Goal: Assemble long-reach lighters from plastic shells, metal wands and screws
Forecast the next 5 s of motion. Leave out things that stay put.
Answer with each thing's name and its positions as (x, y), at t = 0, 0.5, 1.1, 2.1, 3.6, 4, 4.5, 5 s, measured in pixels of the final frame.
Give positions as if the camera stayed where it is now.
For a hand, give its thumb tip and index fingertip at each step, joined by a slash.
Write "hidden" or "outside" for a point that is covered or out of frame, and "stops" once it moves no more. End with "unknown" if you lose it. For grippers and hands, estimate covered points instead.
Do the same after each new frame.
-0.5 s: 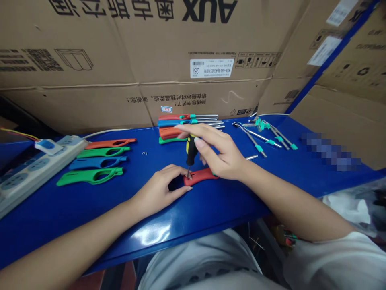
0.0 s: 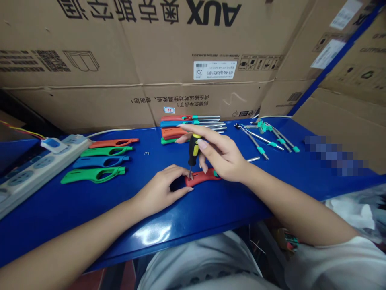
black and yellow screwdriver: (193, 152) (191, 154) (196, 158) (190, 157) (199, 158) (198, 156) (196, 160) (196, 157)
right hand: (199, 145)/(180, 132) (197, 148)/(179, 135) (190, 164)/(180, 151) (196, 150)/(178, 146) (185, 162)/(189, 155) (187, 160)/(185, 150) (187, 160)/(181, 149) (188, 159)/(185, 147)

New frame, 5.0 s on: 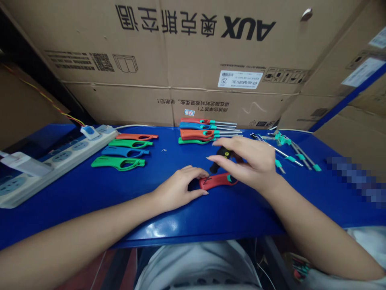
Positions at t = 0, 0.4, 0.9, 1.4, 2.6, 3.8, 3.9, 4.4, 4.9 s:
black and yellow screwdriver: (219, 160) (213, 161) (254, 132) (278, 114) (253, 140) (254, 139) (254, 139) (253, 138) hidden
red long-reach lighter: (224, 179) (224, 179) (211, 184) (219, 178) (210, 116) (209, 119) stops
orange-red shell half: (136, 136) (136, 136) (136, 136) (136, 136) (136, 136) (136, 136) (136, 136) (142, 136) (151, 116)
left hand: (209, 194)/(209, 181) (208, 193)/(207, 182) (208, 191)/(207, 186) (191, 187)/(199, 173) (194, 116)/(194, 117) (180, 111)/(175, 112) (171, 118)/(166, 118) (151, 139)/(143, 138) (155, 121)/(151, 123)
right hand: (211, 160)/(209, 148) (213, 157)/(203, 149) (194, 164)/(194, 151) (265, 111)/(267, 113) (248, 145)/(250, 143) (245, 139)/(249, 146) (246, 139)/(249, 146) (246, 136)/(248, 134) (245, 132)/(243, 128)

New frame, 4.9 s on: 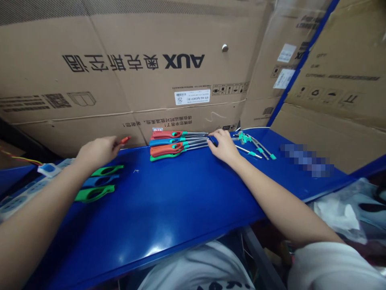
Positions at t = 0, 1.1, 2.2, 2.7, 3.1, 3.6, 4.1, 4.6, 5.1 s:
orange-red shell half: (119, 142) (182, 181) (190, 182) (190, 191) (189, 190) (186, 189) (182, 190) (175, 190) (175, 190)
orange-red shell half: hidden (182, 185) (182, 175) (184, 174) (180, 175) stops
metal wand with teal collar and wires: (244, 150) (244, 150) (244, 150) (244, 150) (237, 148) (238, 147) (236, 138) (194, 153) (182, 171)
left hand: (123, 146)/(120, 148) (174, 191)/(174, 180) (173, 184)/(173, 174) (180, 198)/(183, 185) (177, 197)/(182, 191) (177, 197)/(180, 191) (171, 196)/(175, 193) (163, 179)/(164, 166) (166, 181)/(169, 171)
right hand: (208, 140)/(207, 136) (194, 185)/(199, 178) (201, 176)/(205, 175) (200, 186)/(210, 181) (227, 144)/(221, 140) (242, 151)/(240, 149) (236, 141)/(237, 139) (201, 157)/(207, 155) (192, 171)/(197, 173)

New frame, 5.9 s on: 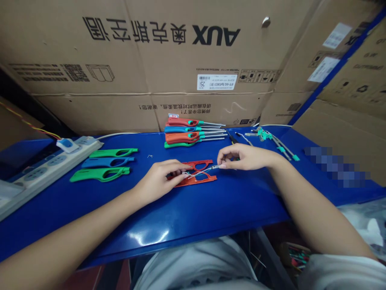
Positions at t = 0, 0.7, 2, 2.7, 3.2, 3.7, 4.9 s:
metal wand with teal collar and wires: (216, 167) (217, 176) (214, 177) (214, 177) (214, 177) (213, 177) (208, 176)
left hand: (188, 174)/(193, 168) (187, 178)/(192, 178) (188, 178)/(193, 178) (189, 178)/(193, 177) (189, 178)/(193, 178) (189, 178)/(193, 178) (187, 177)/(191, 180)
right hand: (220, 168)/(221, 168) (220, 178)/(221, 177) (223, 174)/(224, 180) (225, 174)/(227, 180) (224, 174)/(227, 180) (221, 175)/(223, 179) (206, 180)/(204, 180)

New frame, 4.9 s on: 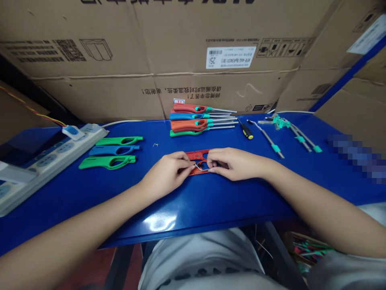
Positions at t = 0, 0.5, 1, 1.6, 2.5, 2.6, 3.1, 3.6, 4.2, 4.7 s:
metal wand with teal collar and wires: (217, 168) (216, 168) (218, 167) (215, 170) (215, 169) (215, 169) (217, 168) (219, 167) (229, 165) (229, 165)
left hand: (194, 167)/(198, 170) (195, 167)/(197, 172) (193, 175)/(196, 170) (197, 179)/(204, 177) (195, 179)/(205, 178) (195, 179)/(204, 179) (195, 180)/(204, 179) (195, 180)/(202, 178) (194, 177)/(209, 170) (192, 178)/(211, 172)
right hand: (214, 170)/(212, 171) (214, 171)/(212, 172) (214, 177)/(216, 173) (216, 172)/(213, 173) (215, 170)/(213, 173) (215, 169)/(213, 172) (214, 173)/(213, 175) (214, 173)/(212, 175) (281, 122)/(280, 117) unknown

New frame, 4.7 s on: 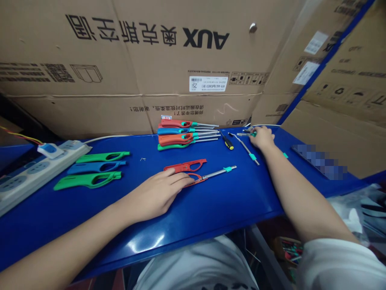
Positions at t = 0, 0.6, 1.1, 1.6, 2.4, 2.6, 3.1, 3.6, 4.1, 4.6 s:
orange-red shell half: (188, 180) (186, 181) (185, 182) (184, 183) (181, 186) stops
small teal plastic trigger: hidden (256, 135) (216, 160) (198, 170) (188, 181) stops
left hand: (180, 190)/(198, 182) (182, 188)/(196, 179) (181, 188)/(191, 177) (178, 189)/(186, 182) (178, 192)/(186, 183) (179, 192)/(185, 183) (179, 192)/(185, 182) (179, 193)/(185, 182) (179, 193)/(183, 183) (179, 192)/(188, 174)

